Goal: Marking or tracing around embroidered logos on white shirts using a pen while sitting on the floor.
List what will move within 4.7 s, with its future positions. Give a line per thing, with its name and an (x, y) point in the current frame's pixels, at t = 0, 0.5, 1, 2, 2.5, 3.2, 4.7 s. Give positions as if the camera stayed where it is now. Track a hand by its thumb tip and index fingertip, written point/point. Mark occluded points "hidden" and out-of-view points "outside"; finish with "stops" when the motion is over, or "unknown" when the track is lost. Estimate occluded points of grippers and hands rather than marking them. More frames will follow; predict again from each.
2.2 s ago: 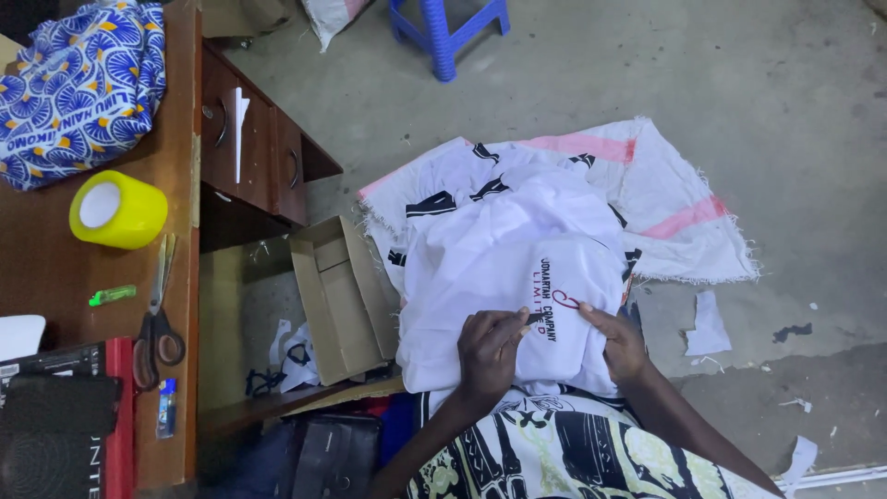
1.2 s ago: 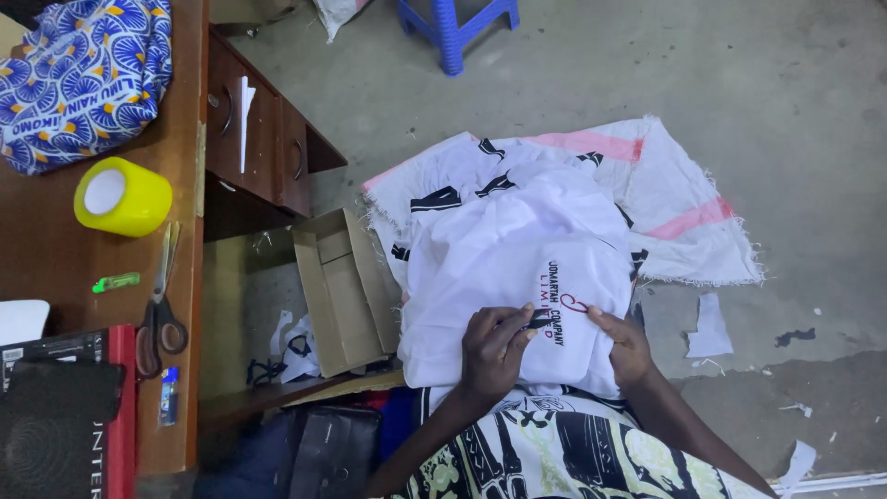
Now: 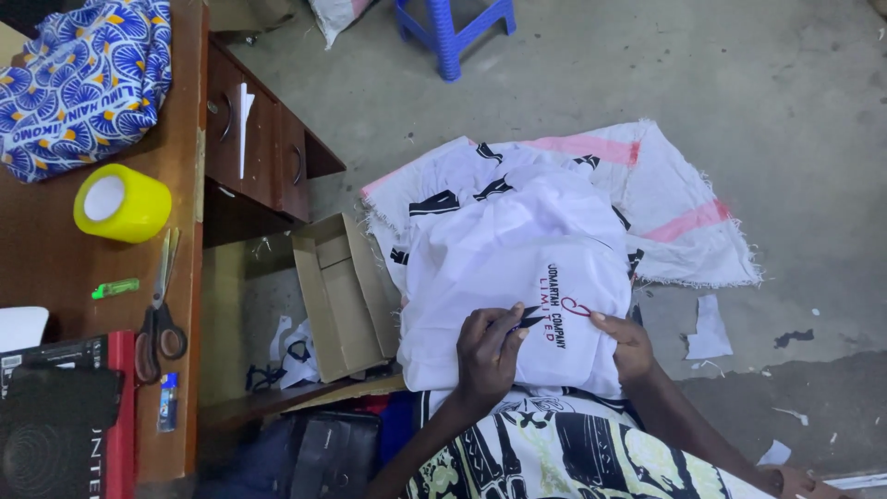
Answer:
small dark thread snips: (527, 319) (526, 321) (523, 322) (528, 327) (530, 333) (528, 335) (505, 328)
left hand: (525, 329)/(526, 305) (525, 329)/(527, 305) (520, 327)/(524, 308) (522, 340)/(523, 313) (534, 346)/(527, 316) (533, 347)/(525, 318) (528, 332)/(532, 337)
right hand: (597, 337)/(586, 323) (604, 340)/(598, 318) (609, 326)/(591, 324) (595, 337)/(584, 328) (597, 348)/(584, 328) (592, 348)/(584, 330) (604, 358)/(591, 335)

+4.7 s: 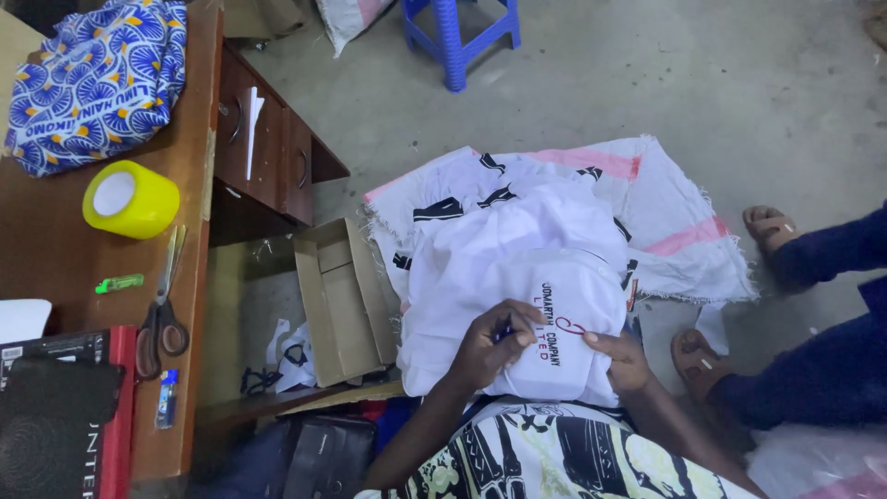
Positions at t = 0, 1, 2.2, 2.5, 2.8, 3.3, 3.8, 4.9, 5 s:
small dark thread snips: (506, 330) (530, 325) (529, 316) (528, 318) (531, 319) (529, 315) (536, 331) (455, 302) (507, 317)
left hand: (529, 334)/(533, 339) (529, 337)/(532, 301) (528, 326)/(532, 295) (526, 328)/(531, 296) (529, 328)/(536, 297) (528, 324)/(531, 293) (540, 343)/(538, 310) (466, 295)/(463, 269) (523, 317)/(519, 283)
right hand: (602, 364)/(590, 341) (610, 344)/(586, 334) (605, 358)/(599, 339) (603, 354)/(597, 346) (600, 363)/(594, 345) (598, 342)/(577, 324) (626, 309)/(602, 306) (604, 333)/(591, 334) (606, 332)/(590, 332)

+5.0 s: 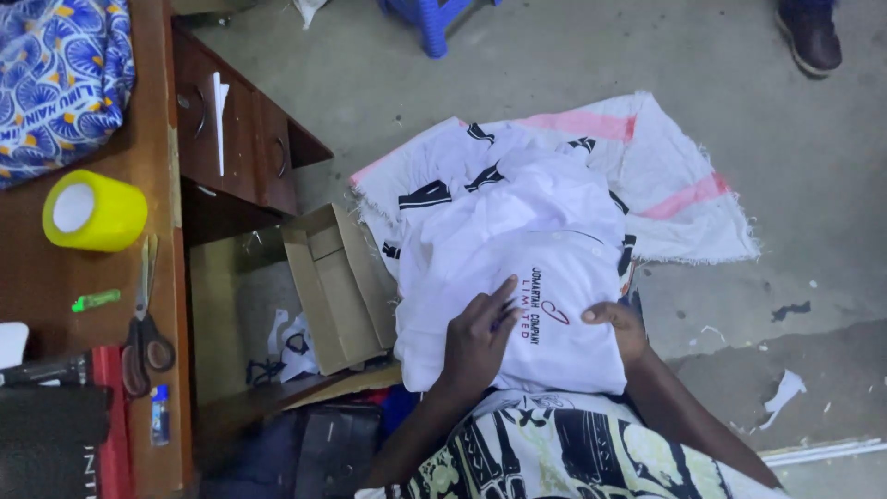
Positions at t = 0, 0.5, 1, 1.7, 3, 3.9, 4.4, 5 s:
small dark thread snips: (502, 313) (520, 315) (518, 316) (522, 313) stops
left hand: (519, 313)/(513, 277) (527, 324)/(532, 292) stops
right hand: (607, 315)/(591, 315) (606, 320)/(578, 311) (604, 320)/(574, 309) (604, 319)/(573, 306) (600, 326)/(578, 322) (604, 321)/(577, 317) (613, 321)/(597, 319) (616, 320)/(594, 314)

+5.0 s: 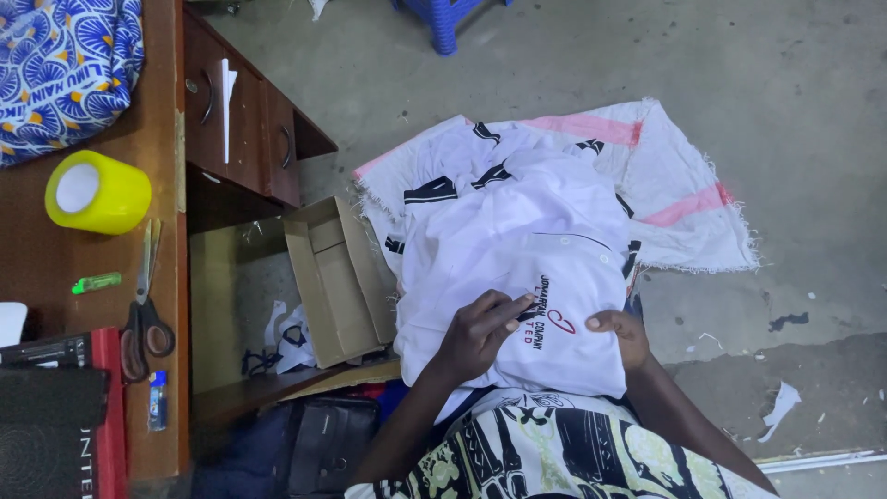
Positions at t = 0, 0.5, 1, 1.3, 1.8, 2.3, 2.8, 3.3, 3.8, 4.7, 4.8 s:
left hand: (515, 322)/(534, 294) (527, 325)/(535, 298) (523, 324)/(527, 299) (522, 321)/(528, 301) (530, 328)/(520, 305) (527, 327)/(518, 304) (529, 337)/(518, 308) (529, 336)/(522, 308) (524, 333)/(522, 305) stops
right hand: (614, 322)/(592, 315) (601, 326)/(582, 322) (609, 326)/(591, 318) (608, 323)/(592, 317) (582, 340)/(578, 334) (579, 335)/(575, 333) (597, 328)/(561, 317) stops

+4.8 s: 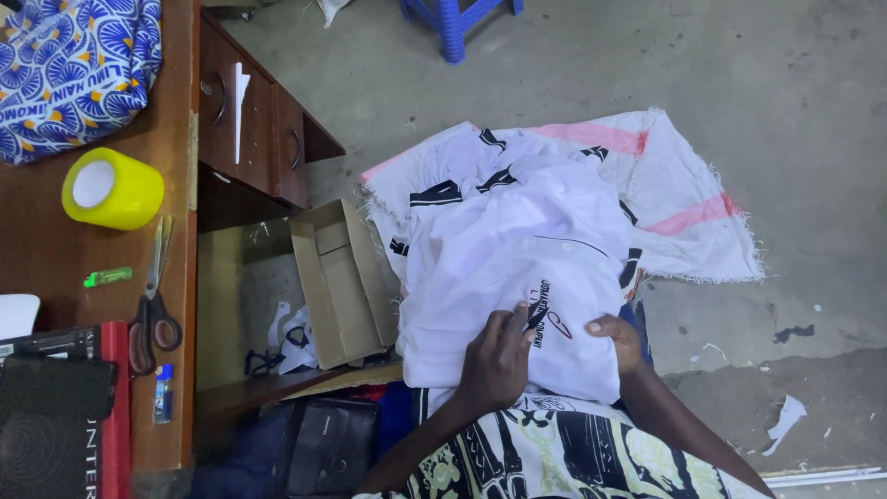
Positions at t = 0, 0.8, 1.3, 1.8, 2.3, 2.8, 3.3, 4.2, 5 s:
small dark thread snips: (532, 317) (526, 312) (526, 312) (515, 308) (520, 306) (561, 394) (503, 311) (497, 309) (521, 333)
left hand: (526, 338)/(524, 302) (524, 331)/(520, 302) (526, 325)/(526, 303) (514, 322)/(511, 296) (523, 317)/(516, 297) (565, 401)/(590, 390) (516, 303)/(511, 275) (520, 300)/(516, 290) (481, 274)/(482, 247)
right hand: (597, 329)/(566, 326) (593, 326)/(561, 320) (599, 327)/(567, 316) (600, 328)/(564, 315) (598, 330)/(568, 320) (592, 306)/(548, 312) (584, 317)/(560, 315) (590, 311)/(569, 308) (602, 301)/(575, 305)

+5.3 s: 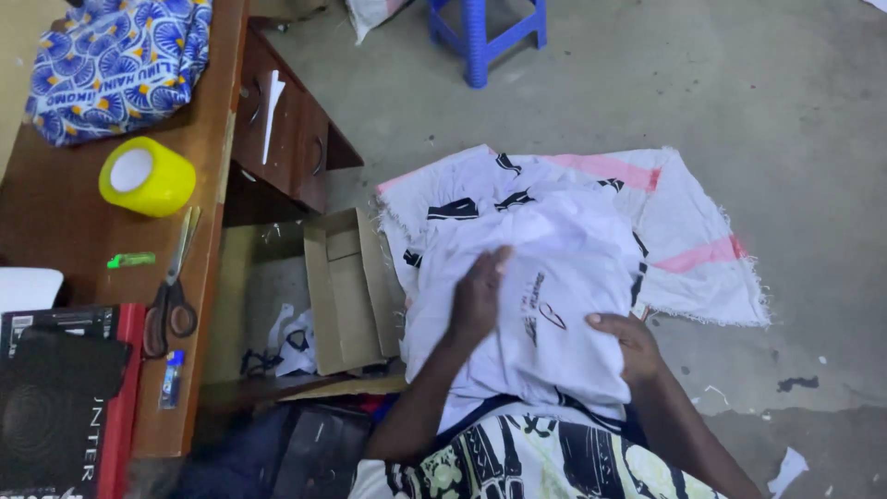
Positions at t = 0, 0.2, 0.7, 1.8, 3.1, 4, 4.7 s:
small dark thread snips: (538, 354) (544, 360) hidden (439, 212) hidden (601, 348) (580, 338)
white polo shirt with logo: (527, 316) (525, 310) (544, 319) (570, 359) hidden hidden hidden
white polo shirt with logo: (496, 182) (496, 182) (496, 182) (516, 214) (530, 281) stops
left hand: (499, 272)/(509, 252) (553, 333)/(573, 314) (473, 277)/(478, 261) (446, 198)/(450, 193) (592, 358)/(597, 348) (600, 364)/(608, 323) (593, 346)/(585, 322)
right hand: (602, 339)/(593, 320) (599, 339)/(595, 332) (652, 301)/(683, 299) (545, 285)/(534, 288) (651, 399)/(621, 395) (623, 318)/(600, 321) (604, 307)/(609, 293)

